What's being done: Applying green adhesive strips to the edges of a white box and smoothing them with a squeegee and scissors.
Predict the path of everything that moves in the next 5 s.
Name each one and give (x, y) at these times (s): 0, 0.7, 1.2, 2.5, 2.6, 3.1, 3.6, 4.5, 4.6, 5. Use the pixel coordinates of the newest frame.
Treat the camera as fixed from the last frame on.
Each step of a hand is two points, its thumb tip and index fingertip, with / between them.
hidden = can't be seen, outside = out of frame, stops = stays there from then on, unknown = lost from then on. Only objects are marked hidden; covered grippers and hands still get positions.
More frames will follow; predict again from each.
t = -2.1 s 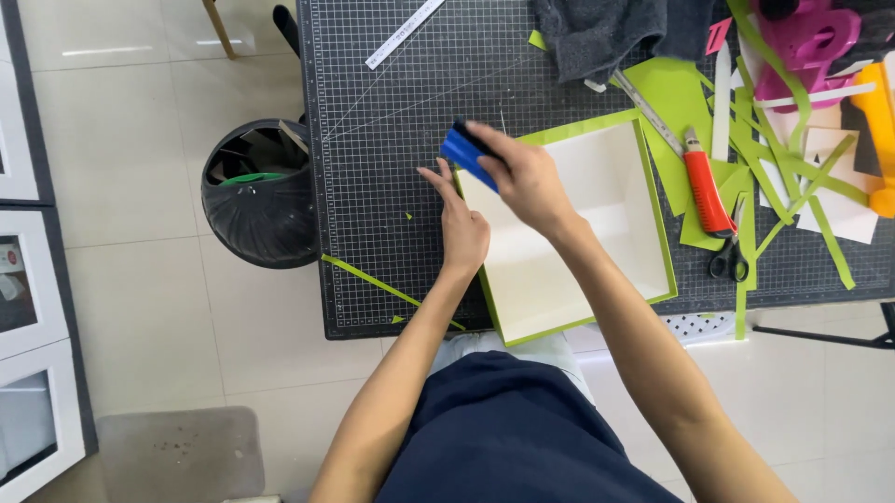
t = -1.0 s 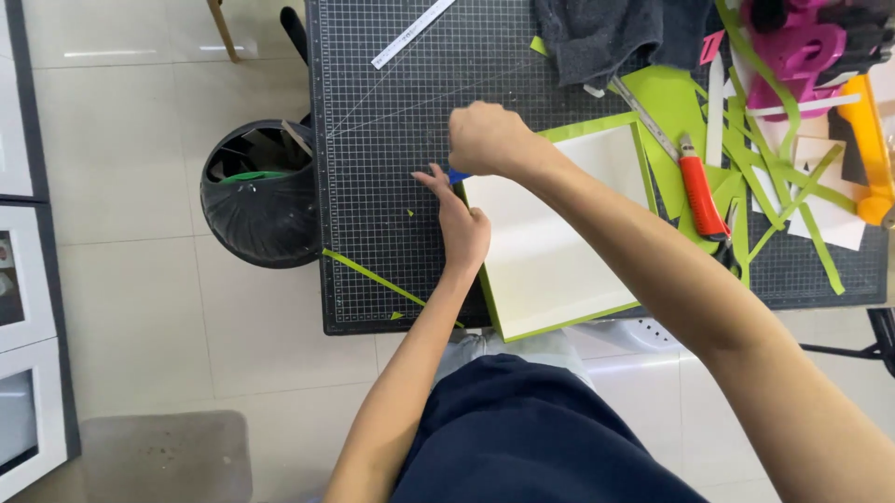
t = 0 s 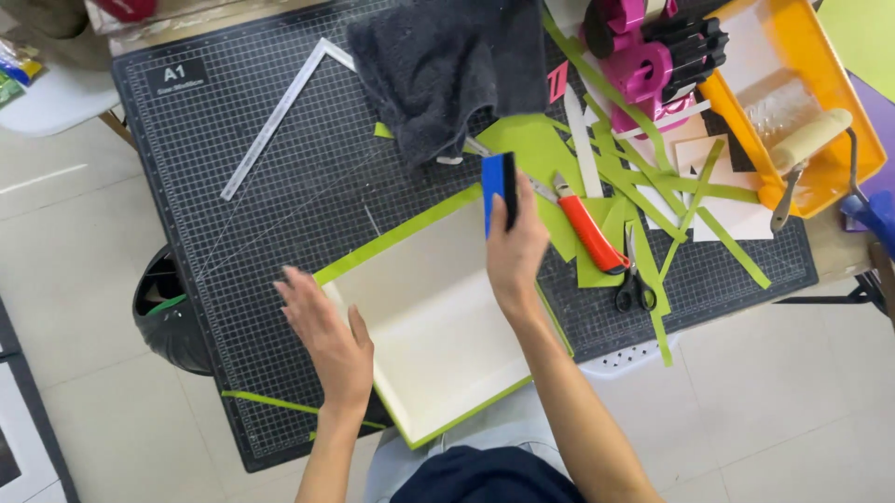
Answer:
blue squeegee with black edge: (499, 190) (533, 230) (532, 239) stops
black-handled scissors: (633, 277) (633, 277) (633, 277) (638, 281) (637, 271) (631, 284) (656, 291) (547, 290) (543, 288) (540, 285)
tiny green paper scrap: (296, 327) (296, 327) (296, 327) hidden hidden (372, 311) (441, 313) (492, 323) (493, 323) (475, 323)
left hand: (351, 311)/(309, 275) (468, 242)/(483, 204) (272, 338)/(254, 328) (299, 320)/(293, 326) (290, 317)/(288, 320) (361, 320)/(344, 307) (438, 320)/(437, 317) (488, 337)/(485, 332) (489, 339)/(485, 331) (476, 334)/(474, 328)
right hand: (499, 197)/(520, 171) (539, 248)/(548, 221) (573, 222)/(570, 210) (631, 296)/(647, 273) (628, 303)/(640, 275) (627, 319)/(631, 291) (635, 315)/(656, 288) (501, 331)/(542, 287) (506, 330)/(545, 286) (511, 330)/(533, 288)

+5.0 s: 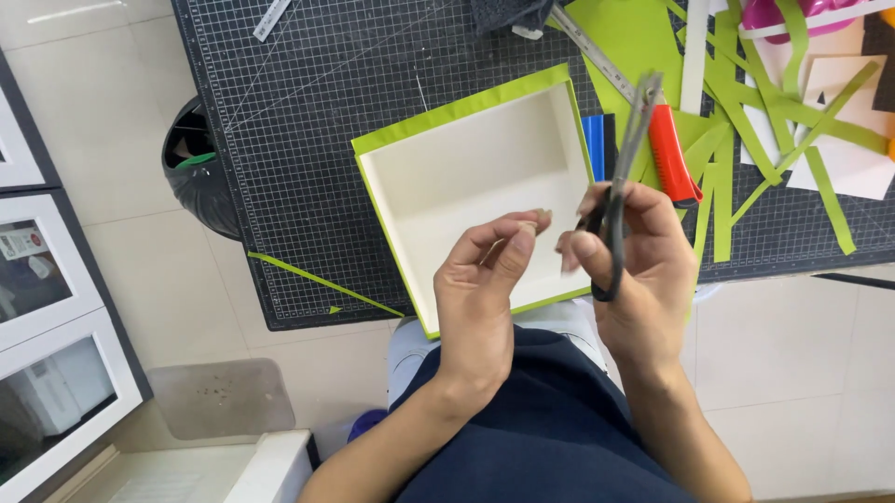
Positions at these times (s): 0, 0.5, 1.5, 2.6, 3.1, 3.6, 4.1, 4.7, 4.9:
black-handled scissors: (617, 196) (608, 213) (536, 284) (547, 284) (545, 285) (546, 285) (636, 278) (664, 227) (635, 230)
tiny green paper scrap: (531, 225) (536, 233) (495, 214) (501, 222) (501, 223) (502, 224) (481, 213) (512, 221) (528, 233)
left hand: (529, 238)/(527, 231) (530, 246)/(530, 240) (490, 219)/(494, 218) (500, 226)/(501, 226) (502, 228)/(500, 228) (500, 228)/(502, 229) (474, 220)/(477, 219) (508, 224)/(509, 217) (525, 235)/(526, 227)
right hand: (570, 242)/(607, 198) (539, 245)/(592, 225) (519, 338)/(516, 291) (524, 340)/(525, 294) (524, 337)/(528, 299) (522, 333)/(531, 298) (616, 290)/(622, 256) (661, 242)/(677, 231) (665, 222)/(656, 209)

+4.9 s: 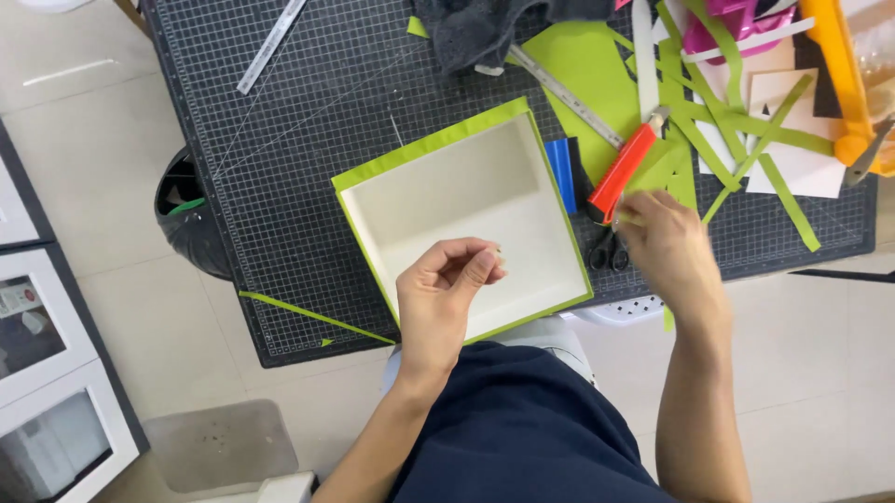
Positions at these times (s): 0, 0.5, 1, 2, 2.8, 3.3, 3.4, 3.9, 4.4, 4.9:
tiny green paper scrap: (498, 253) (538, 264) hidden hidden hidden hidden hidden hidden hidden (544, 49)
thin glue brush: (867, 155) (867, 155) (867, 155) hidden (631, 69) (879, 80) outside outside (894, 21) hidden
left hand: (492, 255)/(494, 248) (529, 268)/(529, 264) (531, 234)/(521, 211) (517, 128)/(519, 101) (515, 134)/(525, 109) (523, 127)/(522, 98) (535, 124)/(517, 91) (565, 106)/(553, 95) (544, 78)/(528, 56) (533, 50)/(520, 3)
right hand: (628, 234)/(620, 222) (550, 263)/(548, 261) (747, 164)/(750, 145) outside/(891, 180) (619, 108)/(608, 102) (879, 72)/(839, 79) outside (818, 108)/(857, 84) (604, 89)/(598, 83) (551, 60)/(549, 54)

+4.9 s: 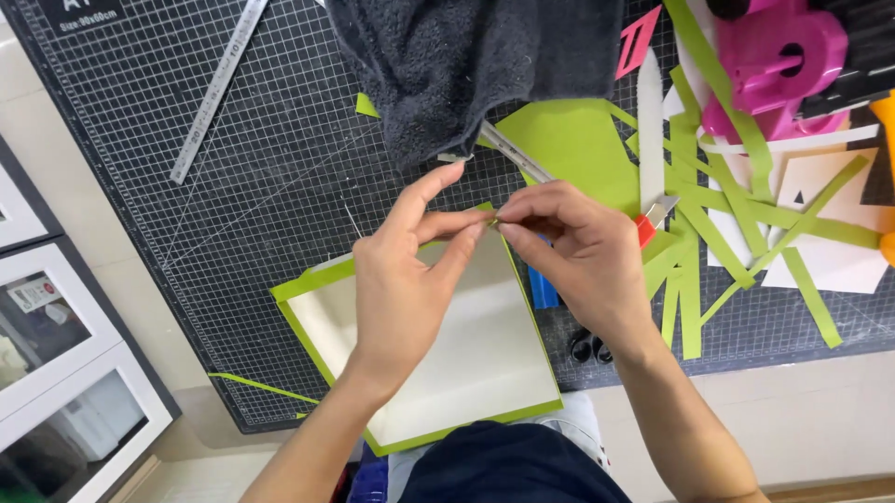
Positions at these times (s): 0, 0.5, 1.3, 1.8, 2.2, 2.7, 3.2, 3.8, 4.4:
left hand: (480, 229)/(462, 169) (483, 229)/(469, 177) (495, 220)/(496, 223) (469, 209)/(474, 214) (460, 194)/(462, 207) (445, 229)/(458, 236) (452, 239)/(466, 263) (469, 207)/(475, 217) (485, 208)/(489, 222)
right hand: (506, 229)/(503, 221) (504, 225)/(504, 223) (514, 221)/(513, 224) (517, 214)/(513, 202) (584, 241)/(578, 230) (619, 307)/(637, 296) (629, 312)/(644, 299) (543, 236)/(563, 205) (569, 175)/(567, 162)

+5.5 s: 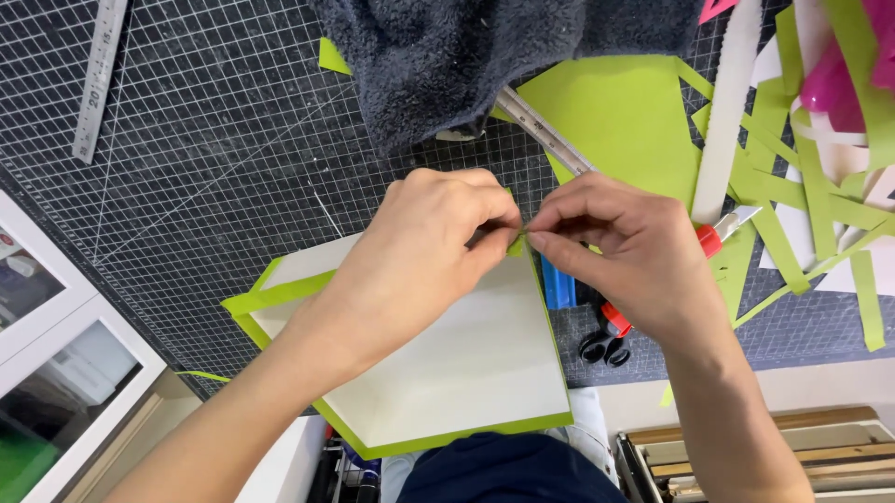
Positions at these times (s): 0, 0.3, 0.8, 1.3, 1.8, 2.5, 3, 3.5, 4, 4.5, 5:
left hand: (512, 229)/(514, 246) (511, 230)/(508, 250) (504, 235)/(466, 259) (486, 230)/(444, 240) (479, 238)/(492, 255) (478, 236)/(447, 240) (471, 239)/(453, 274) (471, 238)/(450, 274) (488, 244)/(476, 274) (488, 254)/(491, 277) (500, 227)/(493, 251)
right hand: (536, 243)/(532, 232) (532, 238)/(532, 233) (540, 238)/(535, 240) (538, 239)/(539, 242) (543, 243)/(543, 247) (541, 242)/(536, 226) (539, 246)/(533, 234) (531, 238)/(529, 223) (533, 238)/(531, 226) stops

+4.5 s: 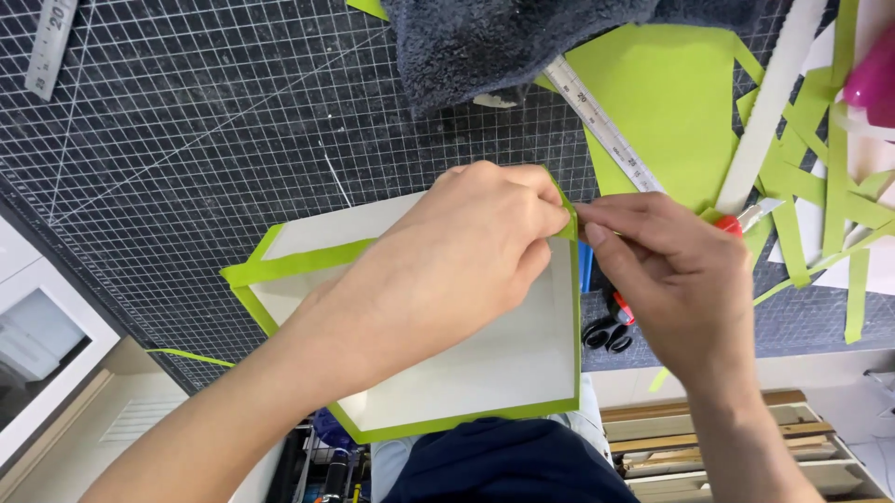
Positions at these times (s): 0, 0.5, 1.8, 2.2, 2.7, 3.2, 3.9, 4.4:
left hand: (536, 232)/(532, 257) (553, 204)/(543, 229) (552, 201)/(534, 230) (542, 218)/(555, 205) (523, 194)/(522, 227) (535, 205)/(532, 218) (544, 208)/(533, 216) (556, 195)/(587, 215)
right hand: (593, 233)/(581, 209) (593, 230)/(583, 210) (582, 248)/(580, 209) (582, 247)/(581, 208) (583, 245)/(582, 205) (591, 228)/(585, 211) (585, 219)/(584, 207) (603, 220)/(594, 200)

